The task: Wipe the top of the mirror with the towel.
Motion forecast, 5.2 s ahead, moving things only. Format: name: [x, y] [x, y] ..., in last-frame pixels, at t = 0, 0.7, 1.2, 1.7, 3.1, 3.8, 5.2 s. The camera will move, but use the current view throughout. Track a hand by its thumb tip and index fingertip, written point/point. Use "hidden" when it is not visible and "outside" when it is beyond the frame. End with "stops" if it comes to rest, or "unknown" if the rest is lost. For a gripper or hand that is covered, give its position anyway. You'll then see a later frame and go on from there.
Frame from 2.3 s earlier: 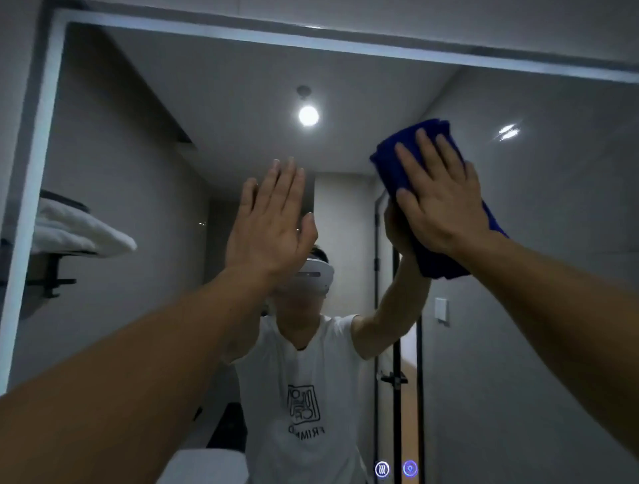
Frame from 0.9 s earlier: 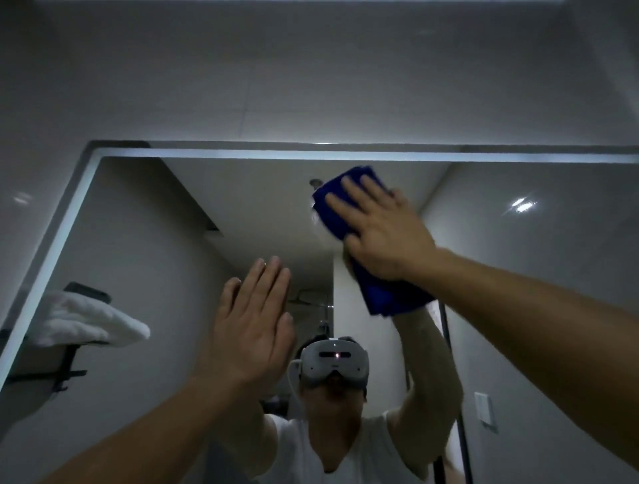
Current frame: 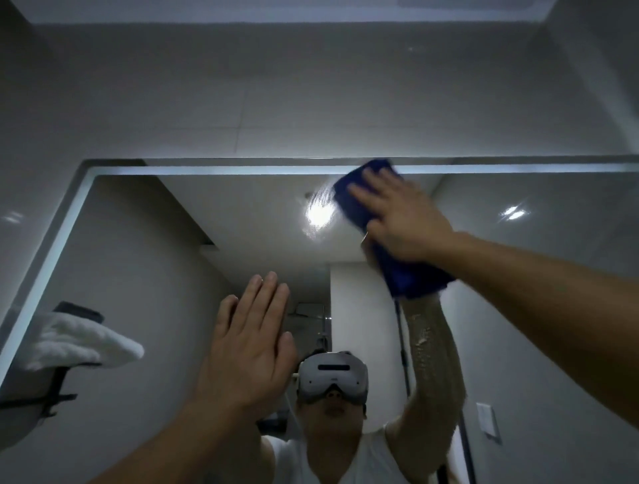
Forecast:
blue towel: [391, 230] [390, 194] [416, 211] [440, 248] [516, 429] outside outside
left hand: [286, 330]/[281, 288] [287, 331]/[282, 285] [287, 333]/[281, 286] [287, 333]/[279, 287] [367, 432]/[350, 369] [370, 439]/[351, 378] outside
right hand: [368, 216]/[355, 179] [365, 177]/[366, 141] [395, 201]/[387, 162] [417, 234]/[417, 192] [493, 436]/[454, 381] outside/[479, 429] outside

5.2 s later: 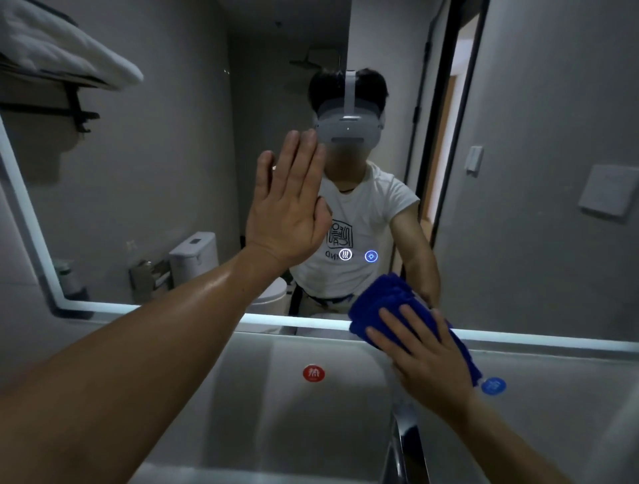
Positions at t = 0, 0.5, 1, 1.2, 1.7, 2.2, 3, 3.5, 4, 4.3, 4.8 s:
blue towel: [411, 331] [394, 320] [446, 294] [485, 165] [496, 100] [501, 110] outside outside outside outside outside
left hand: [320, 195]/[313, 143] [320, 196]/[315, 143] [337, 146]/[328, 104] [387, 24]/outside outside outside outside outside outside outside outside
right hand: [397, 346]/[374, 317] [381, 335]/[354, 310] [431, 298]/[421, 257] [455, 162]/[470, 90] [469, 90]/[477, 25] [466, 119]/[447, 65] outside outside outside outside outside

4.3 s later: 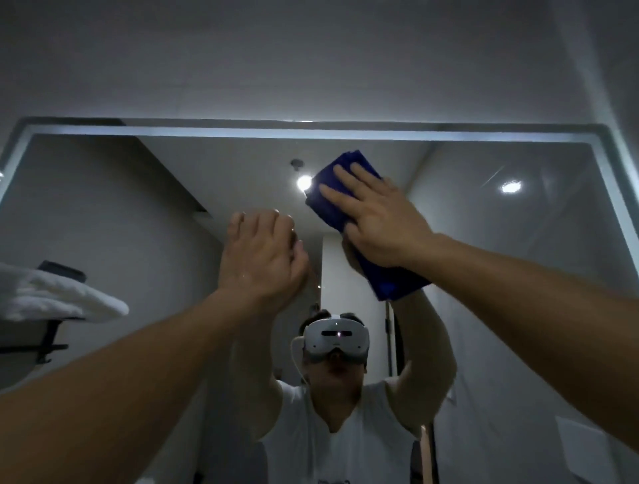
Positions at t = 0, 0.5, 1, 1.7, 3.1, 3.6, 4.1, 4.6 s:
blue towel: [365, 225] [340, 188] [379, 208] [450, 199] [446, 398] [475, 385] outside outside
left hand: [297, 242]/[283, 236] [296, 238]/[285, 200] [298, 240]/[284, 203] [306, 244]/[309, 215] [350, 357]/[336, 307] [351, 358]/[337, 306] [348, 392]/[338, 329] [369, 465]/[359, 400]
right hand: [343, 218]/[326, 178] [318, 180]/[303, 141] [358, 201]/[342, 161] [430, 185]/[425, 145] [412, 391]/[415, 330] [444, 380]/[444, 319] outside/[424, 479] outside

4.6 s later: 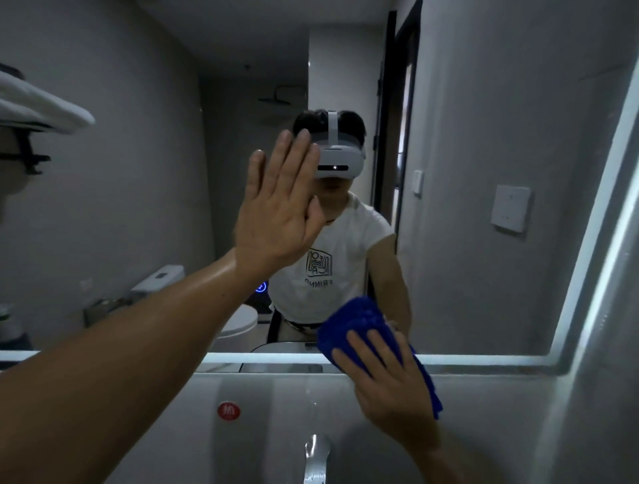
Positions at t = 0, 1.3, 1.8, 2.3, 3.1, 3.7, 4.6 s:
blue towel: [375, 357] [435, 252] [414, 289] [418, 225] [479, 71] outside outside
left hand: [314, 194]/[307, 144] [316, 194]/[308, 143] [315, 196]/[308, 145] [315, 196]/[308, 147] [327, 24]/outside [324, 34]/outside [326, 27]/outside
right hand: [361, 369]/[342, 344] [407, 248]/[415, 199] [391, 297]/[383, 250] [395, 226]/[397, 171] [452, 68]/outside outside outside

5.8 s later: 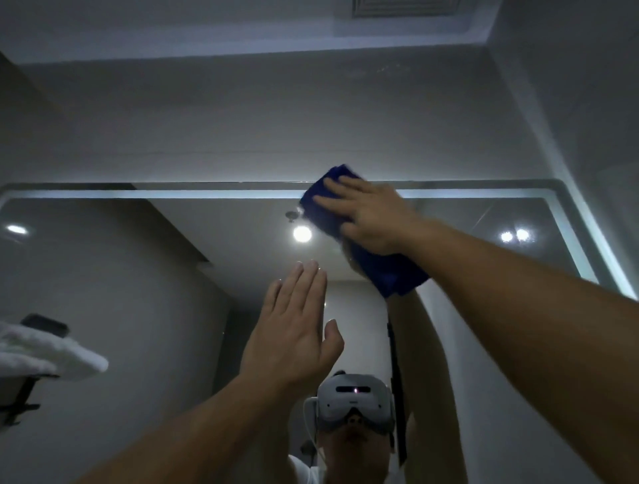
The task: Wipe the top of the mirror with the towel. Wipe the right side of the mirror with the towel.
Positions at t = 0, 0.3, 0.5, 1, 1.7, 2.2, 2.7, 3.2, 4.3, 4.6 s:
blue towel: [363, 230] [365, 237] [373, 268] [367, 232] [422, 351] [450, 404] [478, 438] [522, 467] outside outside
left hand: [335, 318]/[320, 260] [331, 318]/[301, 261] [320, 310]/[281, 260] [311, 311]/[272, 264] [313, 313]/[280, 271] [361, 414]/[341, 353] [360, 453]/[340, 380] [360, 452]/[338, 378] [368, 478]/[341, 394] outside
right hand: [341, 216]/[321, 184] [341, 229]/[324, 187] [354, 276]/[318, 247] [344, 219]/[330, 184] [392, 343]/[382, 286] [414, 394]/[406, 329] [440, 421]/[436, 353] [483, 443]/[482, 370] outside outside

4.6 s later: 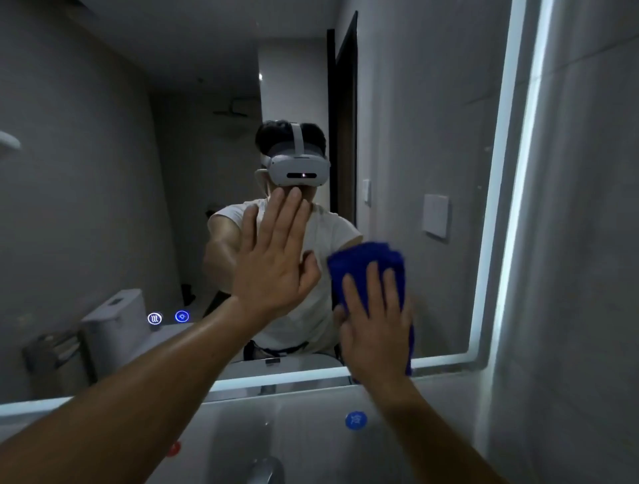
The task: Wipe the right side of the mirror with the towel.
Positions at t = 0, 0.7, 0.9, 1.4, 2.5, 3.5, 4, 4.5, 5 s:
blue towel: [372, 304] [373, 356] [440, 278] [452, 314] [409, 286] [399, 182] [400, 83] outside outside
left hand: [308, 248]/[300, 196] [310, 250]/[298, 202] [310, 250]/[299, 201] [313, 252]/[300, 202] [318, 149]/[293, 89] [317, 151]/[293, 93] [319, 152]/[296, 100] outside outside
right hand: [346, 312]/[356, 270] [355, 368]/[344, 335] [421, 269]/[438, 227] [433, 308]/[447, 269] [383, 291]/[383, 246] [374, 177]/[379, 120] [370, 75]/outside outside outside

